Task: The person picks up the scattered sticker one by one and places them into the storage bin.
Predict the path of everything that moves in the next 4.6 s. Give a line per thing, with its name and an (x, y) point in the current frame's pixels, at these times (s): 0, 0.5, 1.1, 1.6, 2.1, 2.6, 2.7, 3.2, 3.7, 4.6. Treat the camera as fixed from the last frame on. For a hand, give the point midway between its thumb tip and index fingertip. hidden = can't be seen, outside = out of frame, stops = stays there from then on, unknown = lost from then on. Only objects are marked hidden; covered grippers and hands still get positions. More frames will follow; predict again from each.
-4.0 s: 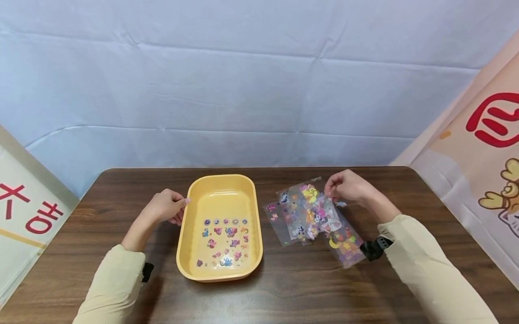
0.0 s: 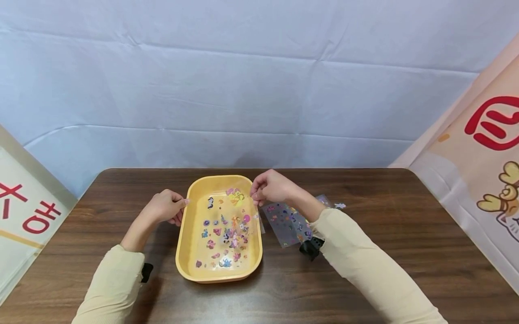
clear sticker sheet with yellow and pink ponies: (234, 217) (223, 226) (220, 246) stops
right hand: (259, 196) (248, 205) (249, 207) (257, 203) (273, 200) (295, 196) (299, 197) (317, 195) (326, 197) (339, 203)

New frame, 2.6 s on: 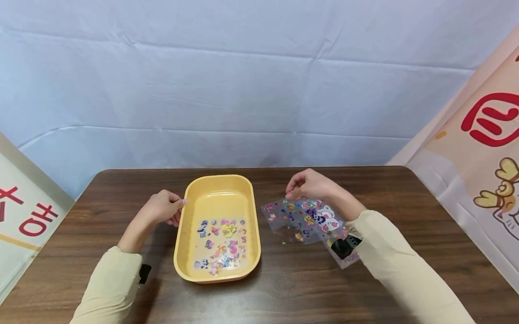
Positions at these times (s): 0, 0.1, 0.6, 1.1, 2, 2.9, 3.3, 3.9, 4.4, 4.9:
right hand: (293, 195) (297, 196) (315, 194) (324, 195) (337, 202) (338, 209) (337, 211) (334, 213) stops

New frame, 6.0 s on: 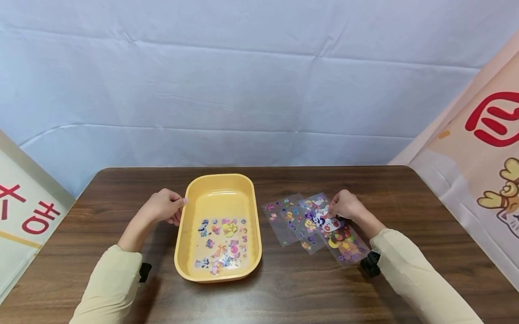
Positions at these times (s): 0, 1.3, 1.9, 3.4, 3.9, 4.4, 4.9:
clear sticker sheet with purple pony: (311, 222) (312, 224) (311, 222) (316, 219) (319, 212) (317, 201) (314, 194)
right hand: (335, 214) (336, 214) (336, 212) (340, 206) (344, 198) (345, 189) (341, 184)

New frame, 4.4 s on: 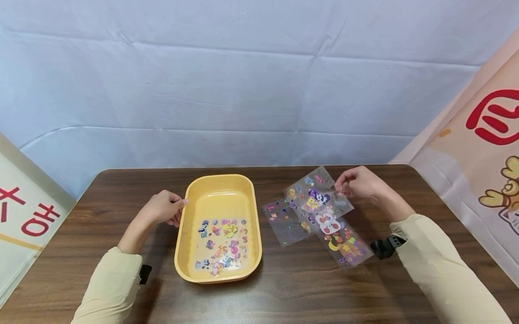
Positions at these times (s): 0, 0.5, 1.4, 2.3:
clear sticker sheet with purple pony: (317, 201) (315, 194) (310, 188) (302, 182)
right hand: (346, 188) (342, 183) (336, 179) (328, 172)

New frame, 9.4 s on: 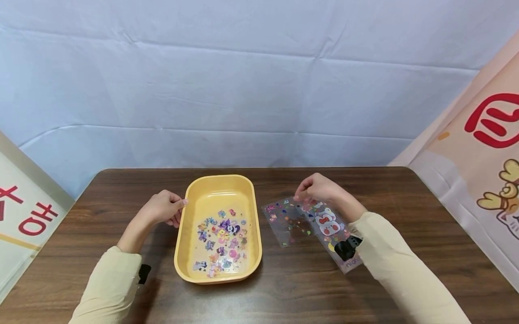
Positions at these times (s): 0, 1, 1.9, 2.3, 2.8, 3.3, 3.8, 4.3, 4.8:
right hand: (301, 198) (315, 204) (310, 205) (311, 204) (310, 204) (310, 206) (310, 206) (314, 205) (318, 205)

